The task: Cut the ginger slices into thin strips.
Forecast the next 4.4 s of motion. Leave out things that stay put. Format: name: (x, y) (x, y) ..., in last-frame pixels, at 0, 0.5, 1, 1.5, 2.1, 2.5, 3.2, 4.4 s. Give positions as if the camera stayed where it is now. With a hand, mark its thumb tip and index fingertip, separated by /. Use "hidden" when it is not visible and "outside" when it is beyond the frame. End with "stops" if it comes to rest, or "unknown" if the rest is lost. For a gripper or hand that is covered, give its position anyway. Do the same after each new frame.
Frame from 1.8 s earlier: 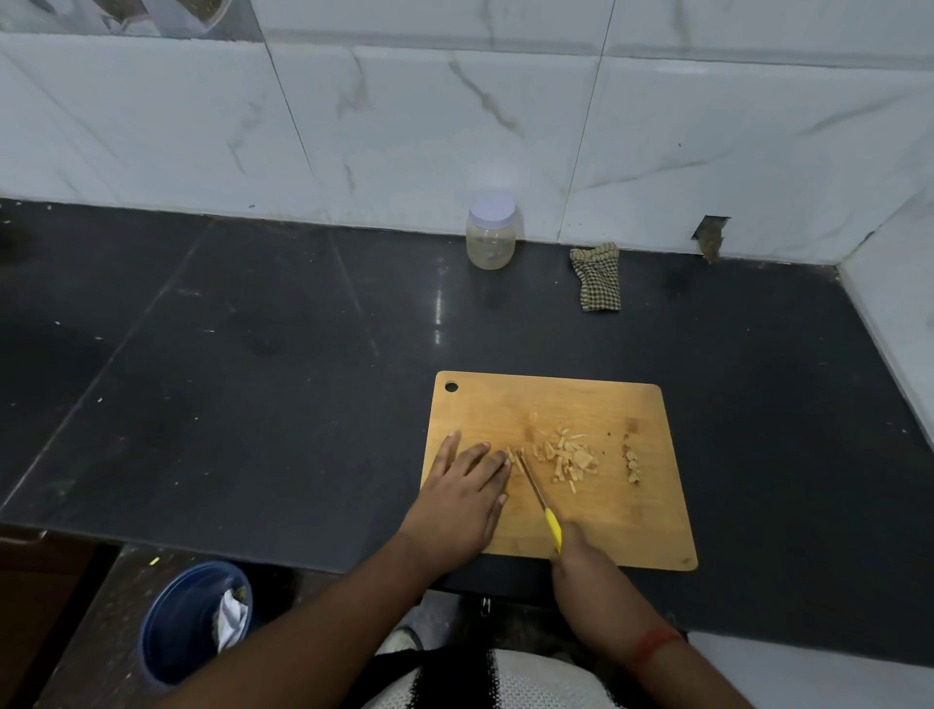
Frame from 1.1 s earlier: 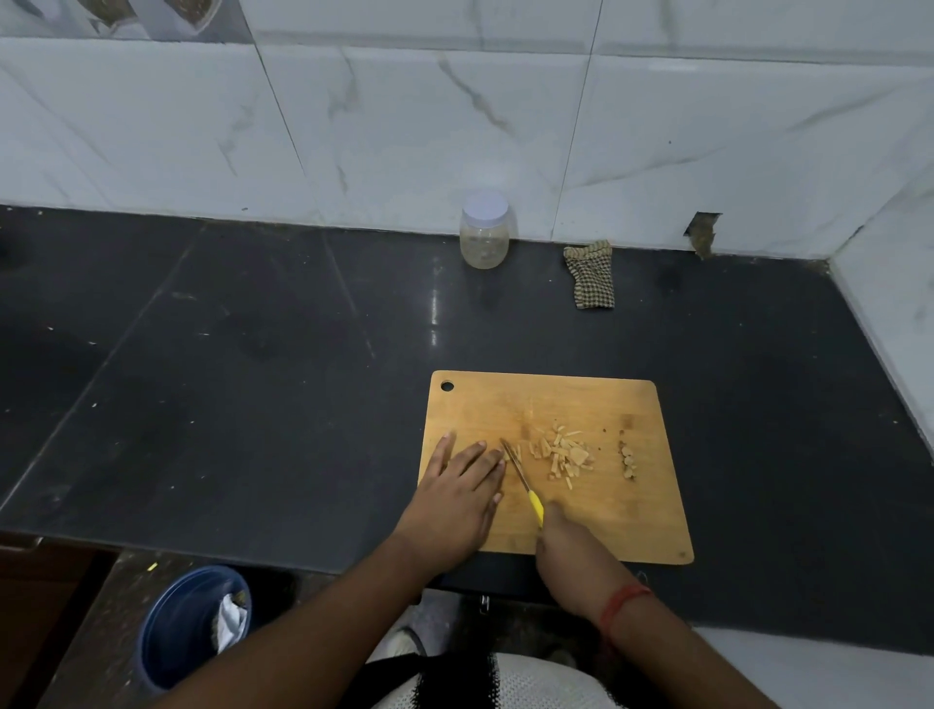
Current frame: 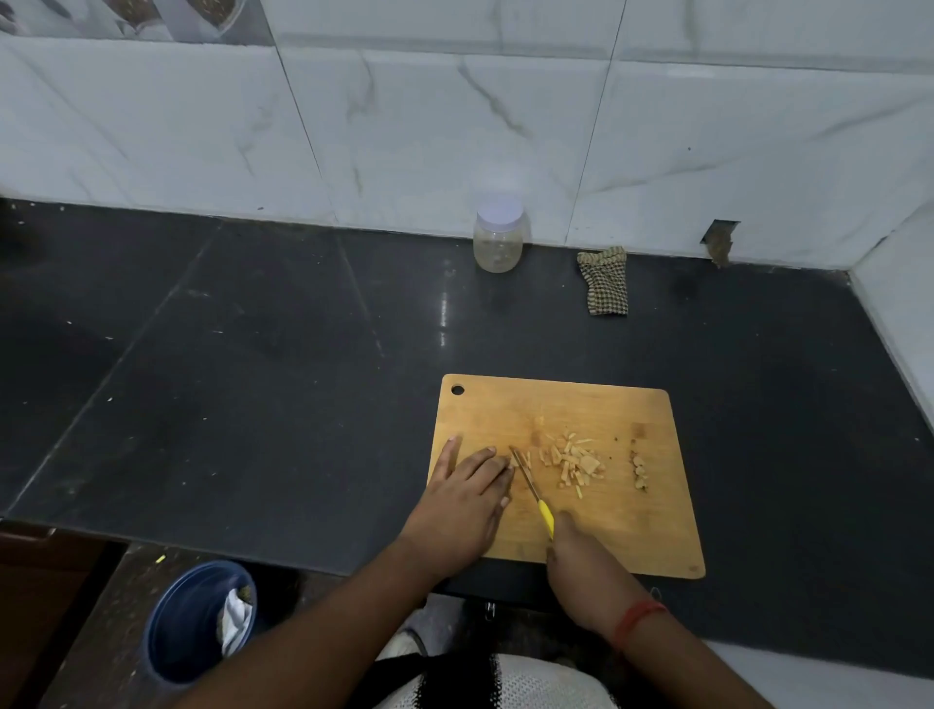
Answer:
yellow-handled knife: (539, 498) (541, 505) (543, 512) (545, 521) (562, 517) (556, 525) (566, 521) (550, 519)
ginger slice: hidden hidden hidden hidden (479, 456) (479, 456) (512, 457) (514, 459)
left hand: (501, 498)/(507, 469) (500, 498)/(507, 468) (501, 498)/(507, 468) (501, 495)/(506, 470) (465, 459)/(469, 432) (482, 472)/(476, 446) (517, 459)/(513, 441) (501, 497)/(508, 463)
right hand: (558, 544)/(550, 521) (561, 551)/(553, 527) (559, 559)/(553, 528) (557, 566)/(555, 533) (566, 564)/(562, 539) (560, 567)/(560, 551) (569, 563)/(571, 548) (564, 566)/(558, 531)

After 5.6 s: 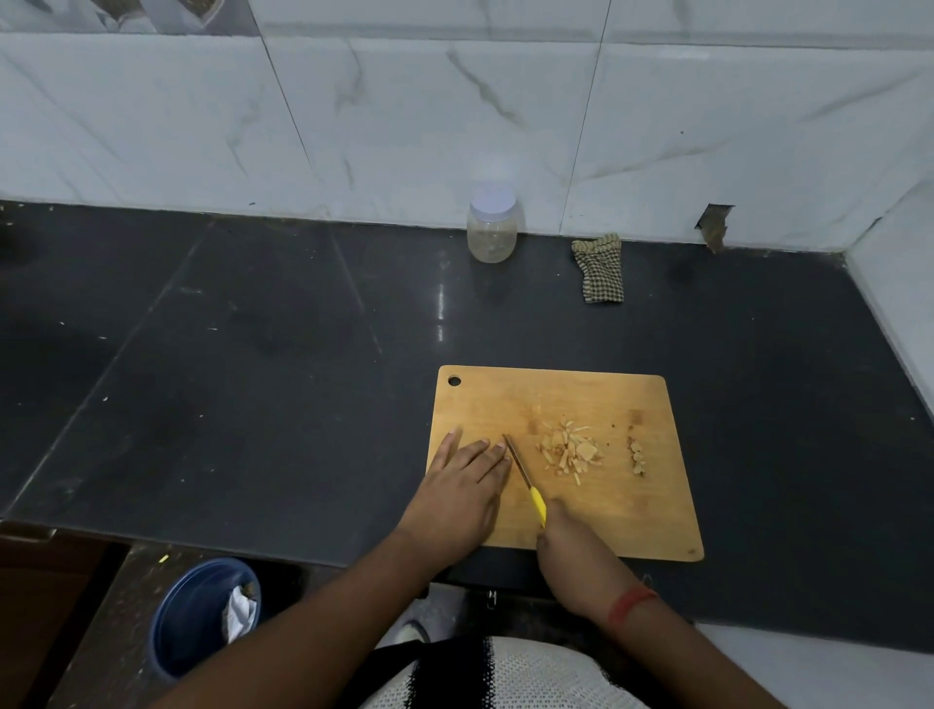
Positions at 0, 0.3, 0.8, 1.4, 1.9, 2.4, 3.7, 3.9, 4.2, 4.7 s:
yellow-handled knife: (533, 487) (543, 512) (529, 486) (532, 490) (556, 498) (549, 496) (541, 501) (536, 498) (528, 492) (527, 494)
ginger slice: hidden hidden hidden hidden (476, 459) (496, 459) (506, 451) stops
left hand: (493, 491)/(504, 458) (494, 487)/(505, 458) (493, 484)/(504, 458) (477, 452)/(491, 435) (475, 469)/(475, 445) (501, 462)/(496, 444) (492, 490)/(500, 450) stops
right hand: (547, 529)/(538, 510) (558, 555)/(556, 529) (543, 529)/(541, 515) (543, 531)/(543, 508) (559, 543)/(559, 519) (555, 539)/(555, 526) (544, 541)/(540, 520) (540, 538)/(536, 525) (544, 536)/(540, 519) (541, 534)/(538, 507)

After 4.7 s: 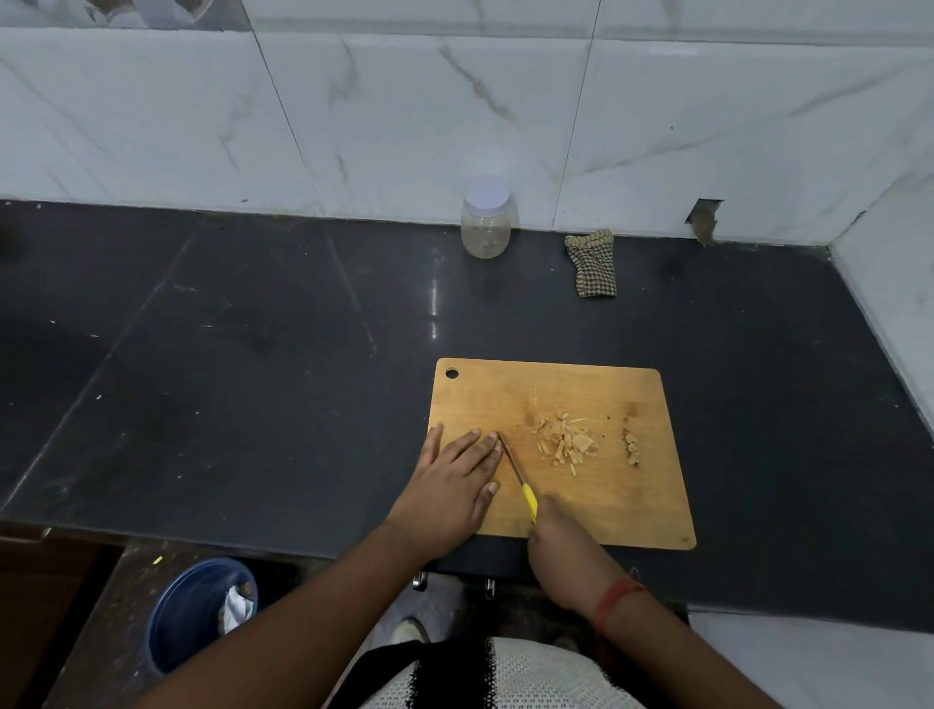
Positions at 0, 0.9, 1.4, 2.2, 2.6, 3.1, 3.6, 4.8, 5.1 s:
yellow-handled knife: (524, 484) (521, 485) (537, 503) (520, 482) (521, 482) (522, 480) (524, 475) (563, 519) (547, 490)
ginger slice: (498, 443) (495, 445) (499, 442) (494, 444) (496, 445) (495, 443) (499, 444) (515, 452) (514, 452)
left hand: (493, 478)/(496, 443) (491, 477)/(494, 447) (490, 479)/(494, 446) (489, 480)/(491, 446) (498, 480)/(496, 451) (493, 486)/(495, 450) (494, 487)/(495, 452) (507, 496)/(511, 458) (507, 497)/(511, 461)
right hand: (539, 523)/(535, 497) (536, 527)/(531, 512) (544, 549)/(543, 523) (532, 523)/(529, 507) (533, 523)/(530, 511) (543, 525)/(537, 502) (560, 514)/(546, 486) (581, 568)/(578, 544) (561, 530)/(558, 514)

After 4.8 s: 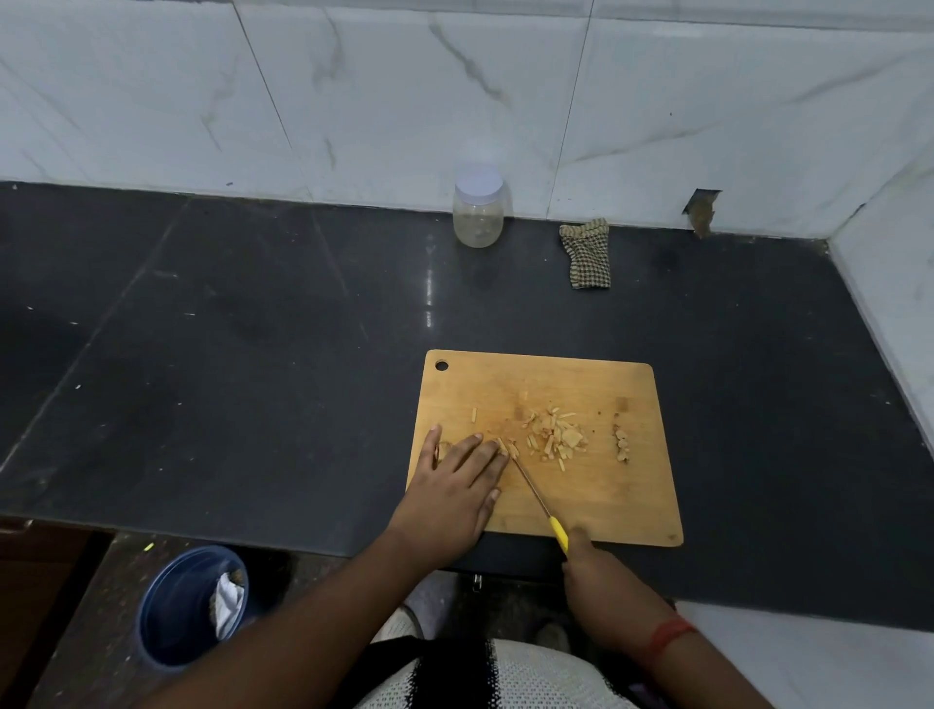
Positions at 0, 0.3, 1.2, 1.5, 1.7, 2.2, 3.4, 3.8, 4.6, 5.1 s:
yellow-handled knife: (550, 515) (535, 487) (539, 491) (540, 490) (543, 490) (563, 509) (544, 469) (514, 450) (530, 465) (498, 485)
left hand: (494, 491)/(500, 453) (494, 492)/(499, 456) (493, 492)/(500, 455) (494, 492)/(499, 455) (492, 491)/(499, 455) (493, 492)/(499, 453) (457, 456)/(449, 434) (463, 460)/(451, 437) (450, 453)/(447, 440) (455, 446)/(444, 427)
right hand: (567, 565)/(565, 540) (548, 527)/(545, 510) (569, 539)/(557, 502) (570, 536)/(556, 504) (570, 536)/(558, 504) (589, 553)/(580, 523) (563, 513)/(560, 495) (525, 494)/(520, 457) (535, 504)/(535, 486) (503, 520)/(499, 497)

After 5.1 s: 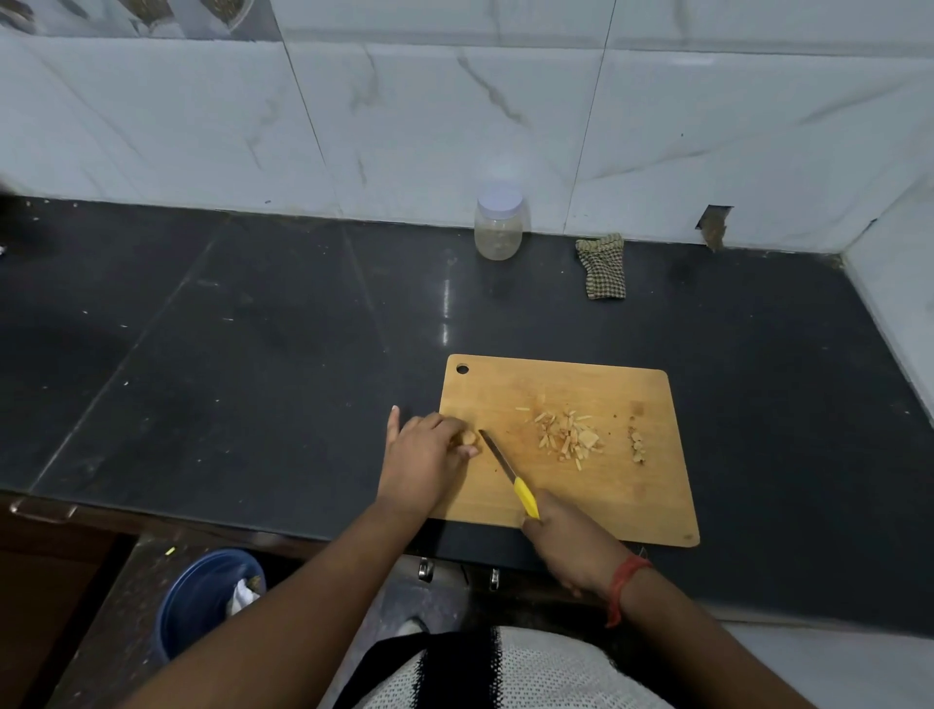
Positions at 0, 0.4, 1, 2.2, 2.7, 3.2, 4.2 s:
yellow-handled knife: (517, 479) (547, 472) (544, 477) (564, 453) (556, 456) (538, 465) (553, 477)
ginger slice: (470, 437) (498, 440) hidden (504, 440) stops
left hand: (475, 443)/(465, 425) (505, 443)/(496, 427) (481, 439)/(480, 448) (506, 435)/(500, 425) (506, 467)/(504, 436) (500, 471)/(501, 439) (498, 470)/(501, 439)
right hand: (521, 512)/(517, 492) (549, 507)/(546, 499) (549, 513)/(543, 507) (565, 488)/(565, 478) (567, 488)/(572, 487) (554, 497)/(551, 477) (573, 517)/(567, 505)

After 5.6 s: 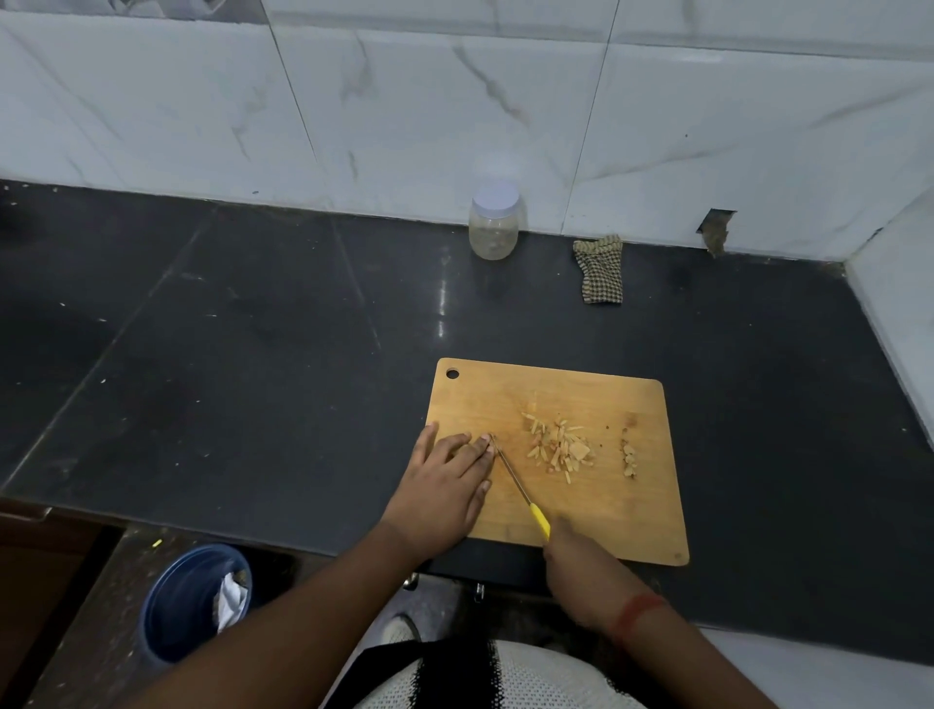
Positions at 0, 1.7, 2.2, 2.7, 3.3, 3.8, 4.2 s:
left hand: (484, 482)/(489, 450) (486, 491)/(496, 459) (485, 494)/(494, 464) (469, 488)/(473, 455) (463, 456)/(466, 443) (479, 465)/(468, 454) (485, 463)/(472, 446)
right hand: (554, 549)/(551, 535) (540, 533)/(539, 520) (555, 605)/(553, 609) (531, 544)/(535, 537) (531, 531)/(531, 525) (537, 533)/(535, 528) (540, 527)/(543, 522)

